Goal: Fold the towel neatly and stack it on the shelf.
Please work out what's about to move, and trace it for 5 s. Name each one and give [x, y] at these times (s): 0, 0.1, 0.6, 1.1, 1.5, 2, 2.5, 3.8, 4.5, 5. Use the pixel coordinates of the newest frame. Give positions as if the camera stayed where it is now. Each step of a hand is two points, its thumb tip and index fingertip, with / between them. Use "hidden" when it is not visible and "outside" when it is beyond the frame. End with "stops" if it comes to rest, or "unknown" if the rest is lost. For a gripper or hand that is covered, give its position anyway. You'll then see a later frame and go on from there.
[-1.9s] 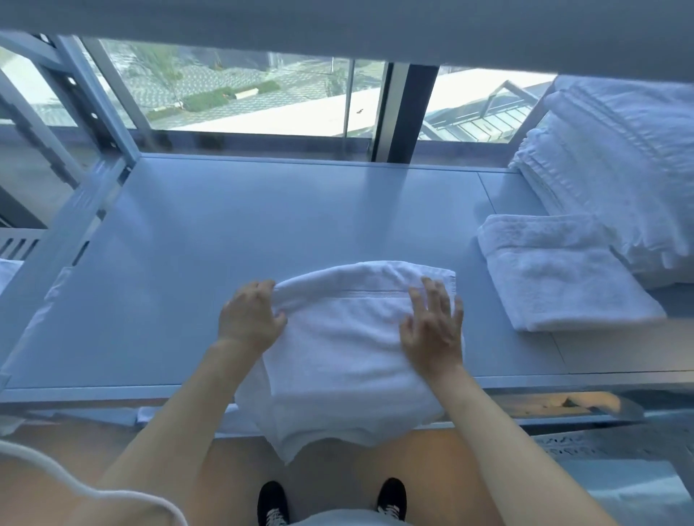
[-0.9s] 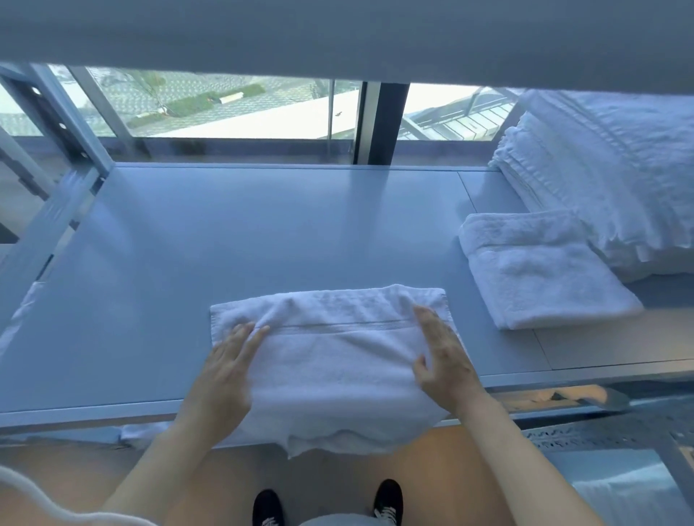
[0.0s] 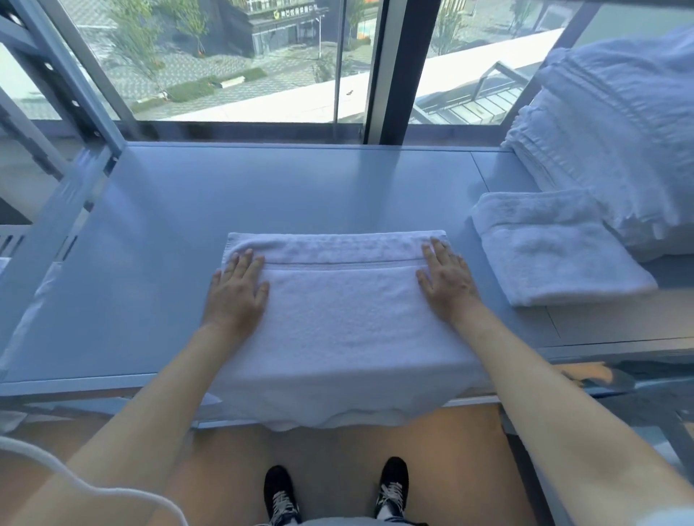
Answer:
white hand towel: [342, 331] [331, 332] [329, 333] [335, 312] [341, 303] [346, 304] [340, 292] [351, 310] [316, 385] outside
left hand: [262, 285]/[255, 258] [255, 290]/[245, 262] [304, 350]/[297, 314] [311, 281]/[304, 251] [312, 252]/[304, 226] [311, 344]/[295, 309] [307, 285]/[295, 257] [304, 374]/[295, 331] [198, 444]/[211, 434] outside
right hand: [421, 272]/[428, 244] [400, 294]/[406, 265] [374, 332]/[380, 297] [371, 267]/[376, 237] [368, 266]/[367, 237] [390, 315]/[390, 279] [381, 267]/[381, 238] [431, 370]/[428, 324] [466, 412]/[435, 397] outside

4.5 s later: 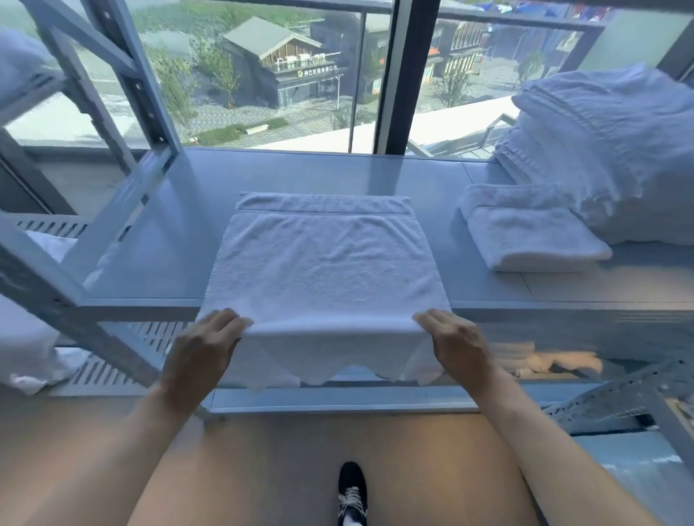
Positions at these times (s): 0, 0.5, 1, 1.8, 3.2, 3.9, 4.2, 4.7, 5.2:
white hand towel: [325, 298] [270, 441] outside [361, 315] [305, 278] [312, 255] [312, 254] [320, 235] [322, 230]
left hand: [235, 329]/[245, 326] [87, 454]/[96, 443] [143, 456]/[150, 442] [226, 291]/[224, 291] [268, 288]/[265, 267] [278, 273]/[281, 257] [278, 297]/[281, 274] [296, 250]/[295, 231] [300, 297]/[305, 283]
right hand: [445, 331]/[420, 320] [446, 429]/[445, 415] [560, 486]/[529, 463] [478, 276]/[462, 266] [338, 261]/[342, 239] [355, 258]/[359, 238] [375, 284]/[375, 256] [373, 234]/[372, 217] [333, 293]/[323, 271]

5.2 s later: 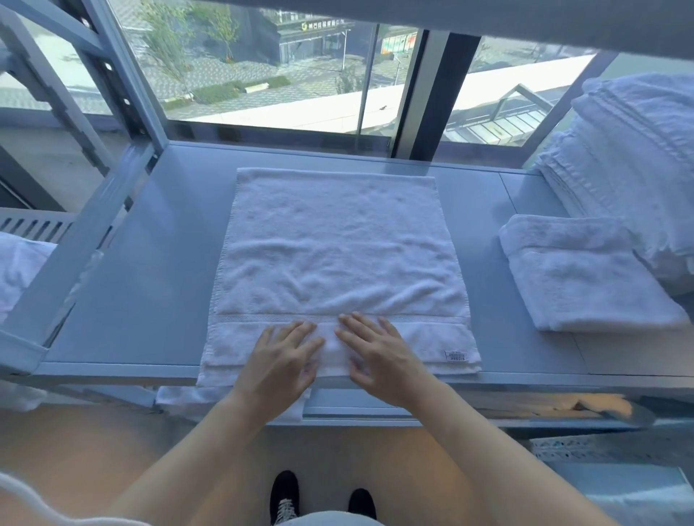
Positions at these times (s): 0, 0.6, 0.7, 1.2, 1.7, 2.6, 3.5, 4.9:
white hand towel: [339, 277] [340, 261] [339, 255] [336, 260] [334, 270] [332, 281] [332, 306] [345, 334]
left hand: [311, 366]/[317, 346] [266, 343]/[287, 325] [263, 326]/[281, 313] [239, 335]/[248, 329] [216, 321]/[224, 314] [310, 309]/[306, 278] [309, 313]/[304, 283] [297, 358]/[290, 317]
right hand: [351, 360]/[339, 328] [372, 346]/[355, 314] [371, 337]/[353, 305] [415, 334]/[393, 309] [468, 333]/[438, 305] [325, 308]/[325, 271] [394, 319]/[397, 284] [397, 380]/[405, 327]

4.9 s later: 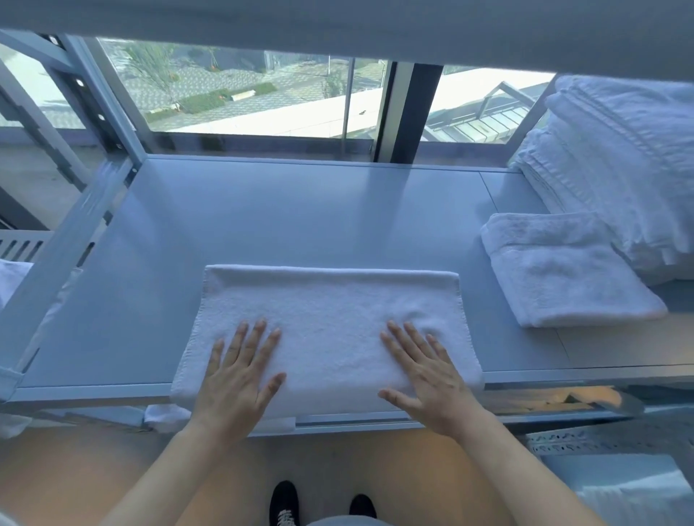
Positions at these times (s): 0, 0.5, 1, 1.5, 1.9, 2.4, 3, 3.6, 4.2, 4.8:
white hand towel: [329, 342] [335, 350] [332, 367] outside outside [318, 397] [342, 306] [339, 336] [345, 302] [340, 305]
left hand: [280, 369]/[273, 328] [282, 402]/[271, 350] [229, 414]/[253, 385] outside outside [173, 374]/[179, 364] [229, 268]/[247, 239] [305, 401]/[318, 356] [212, 251]/[234, 228] [219, 385]/[247, 334]
right hand: [383, 386]/[389, 331] [401, 392]/[402, 338] [424, 397]/[408, 369] [354, 483]/[321, 458] [415, 500]/[383, 479] [469, 362]/[442, 342] [427, 284]/[422, 257] [398, 397]/[377, 345] [463, 244]/[442, 234] [474, 331]/[442, 309]

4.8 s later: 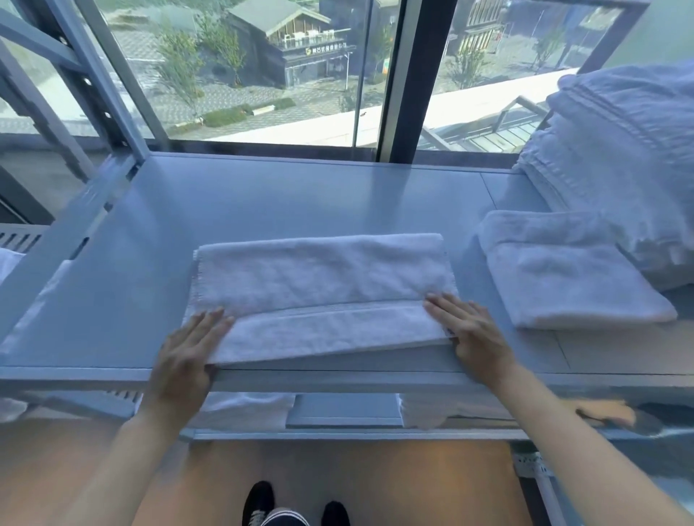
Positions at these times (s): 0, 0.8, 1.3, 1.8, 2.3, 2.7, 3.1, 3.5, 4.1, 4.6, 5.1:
white hand towel: [323, 297] [326, 299] [327, 321] [332, 333] [337, 359] [338, 350] [276, 384] outside [255, 509] [339, 382] [314, 334]
left hand: [196, 374]/[227, 323] [248, 277]/[242, 251] [275, 333]/[247, 315] [300, 326]/[296, 289] [307, 402]/[310, 354] [297, 401]/[307, 357] [210, 442]/[230, 418] outside [193, 496]/[202, 469] [266, 327]/[269, 306] [218, 318]/[260, 304]
right hand: [463, 329]/[430, 306] [386, 270]/[394, 244] [334, 285]/[356, 262] [318, 333]/[316, 292] [350, 394]/[347, 338] [358, 398]/[356, 334] [341, 422]/[310, 388] outside [328, 488]/[319, 455] [390, 314]/[371, 295] [326, 314]/[321, 297]

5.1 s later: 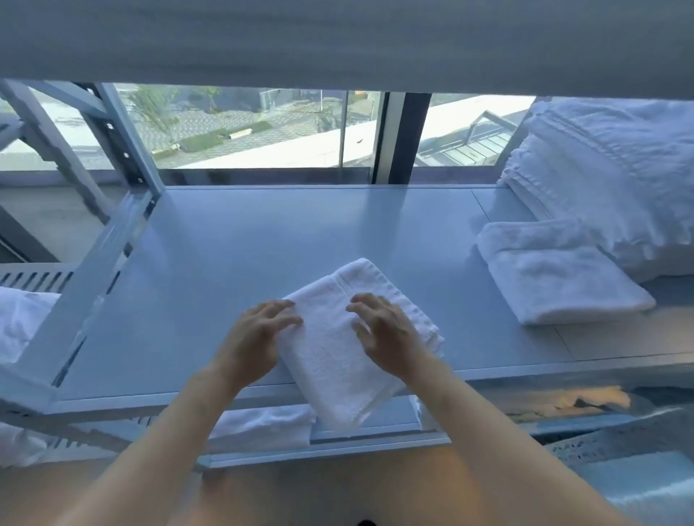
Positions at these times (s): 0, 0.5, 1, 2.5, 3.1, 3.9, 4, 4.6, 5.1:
white hand towel: [349, 345] [346, 335] [334, 334] [429, 291] [422, 297] [261, 333] [242, 338] [229, 338] [343, 281]
folded white towel: [557, 273] [557, 273] [557, 273] [557, 273] [533, 275] [427, 296] [438, 299] stops
left hand: [261, 337]/[297, 322] [300, 394]/[310, 359] [265, 376]/[299, 348] [419, 340]/[409, 308] [400, 334]/[398, 313] [224, 380]/[235, 354] [203, 381]/[215, 361] [186, 345]/[178, 312] [307, 287]/[294, 254]
right hand: [359, 325]/[352, 311] [339, 385]/[343, 338] [364, 394]/[355, 348] [471, 321]/[455, 302] [505, 289]/[512, 266] [352, 328]/[361, 301] [315, 337]/[325, 313] [257, 326]/[288, 290] [372, 270]/[395, 228]

